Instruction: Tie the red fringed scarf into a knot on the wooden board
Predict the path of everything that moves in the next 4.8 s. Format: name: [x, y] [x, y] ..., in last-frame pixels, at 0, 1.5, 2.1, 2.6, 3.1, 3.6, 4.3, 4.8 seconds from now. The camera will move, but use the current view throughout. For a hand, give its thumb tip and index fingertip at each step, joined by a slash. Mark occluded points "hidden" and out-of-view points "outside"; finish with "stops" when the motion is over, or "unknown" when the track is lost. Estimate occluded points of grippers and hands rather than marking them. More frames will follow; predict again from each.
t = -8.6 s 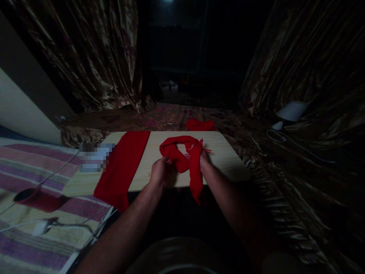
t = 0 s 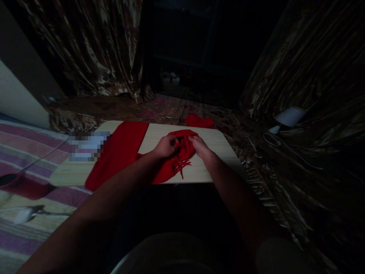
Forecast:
red fringed scarf: [180, 150] [181, 151] [177, 145] [179, 143] [181, 147] [179, 145] [177, 141] [180, 139]
left hand: [178, 146]/[178, 144] [176, 154]/[176, 154] [172, 155]/[175, 155] [174, 150]/[175, 150] [181, 140]/[184, 138] [175, 139]/[178, 137] [173, 147]/[174, 143] [178, 141]/[180, 138]
right hand: [187, 136]/[184, 137] [172, 125]/[171, 126] [182, 135]/[180, 126] [194, 133]/[193, 124] [193, 135]/[194, 128] [196, 136]/[193, 127] [181, 138]/[181, 133] [182, 136]/[183, 134]

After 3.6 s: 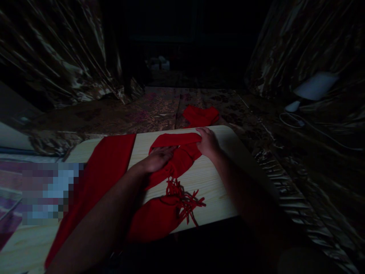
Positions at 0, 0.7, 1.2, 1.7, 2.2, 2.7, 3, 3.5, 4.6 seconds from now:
left hand: [173, 154]/[176, 148] [170, 172]/[171, 162] [176, 160]/[179, 153] [177, 166]/[176, 157] [175, 166]/[179, 162] unknown
right hand: [200, 142]/[194, 130] [180, 154]/[178, 146] [181, 151]/[181, 146] [182, 158]/[176, 147] [184, 158]/[177, 146] [183, 158]/[176, 148] stops

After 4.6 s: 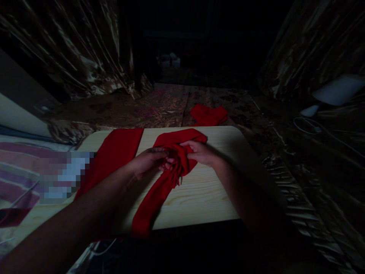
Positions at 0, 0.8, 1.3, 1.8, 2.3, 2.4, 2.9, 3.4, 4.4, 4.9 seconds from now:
red fringed scarf: [179, 158] [178, 156] [179, 157] [185, 162] [190, 163] [192, 162] [189, 164] [186, 153] [182, 161] [181, 156]
left hand: [172, 155]/[172, 159] [183, 173]/[172, 167] [178, 170]/[171, 172] [187, 158]/[186, 150] [198, 178]/[197, 157] [199, 175]/[196, 157] [197, 174]/[194, 161] [194, 177]/[189, 167] [169, 155]/[173, 150] [181, 175]/[178, 153]
right hand: [187, 158]/[179, 146] [187, 158]/[179, 146] [186, 156]/[179, 149] [190, 150]/[184, 150] [199, 154]/[186, 151] [196, 152]/[186, 151] [192, 155]/[184, 152] [196, 140]/[194, 142] [192, 154]/[188, 152] [185, 162]/[181, 161]

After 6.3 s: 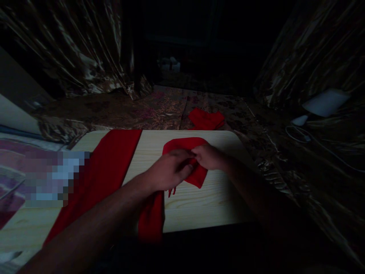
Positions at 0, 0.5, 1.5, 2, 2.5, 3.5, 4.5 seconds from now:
red fringed scarf: [190, 164] [185, 156] [184, 164] [182, 162] [178, 164] [172, 171] [183, 175]
left hand: [188, 166]/[194, 160] [198, 174]/[196, 168] [192, 150]/[188, 152] [189, 148]/[180, 140] unknown
right hand: [196, 155]/[192, 158] [191, 153]/[187, 152] [201, 141]/[199, 139] unknown

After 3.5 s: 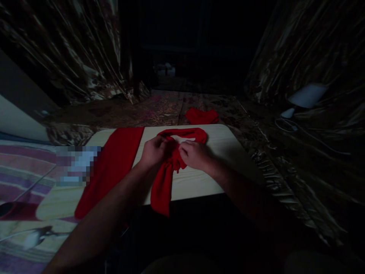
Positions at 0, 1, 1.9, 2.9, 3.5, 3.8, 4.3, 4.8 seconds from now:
red fringed scarf: [173, 156] [182, 159] [187, 157] stops
left hand: [167, 144]/[169, 144] [176, 170]/[177, 163] [163, 163]/[161, 166] stops

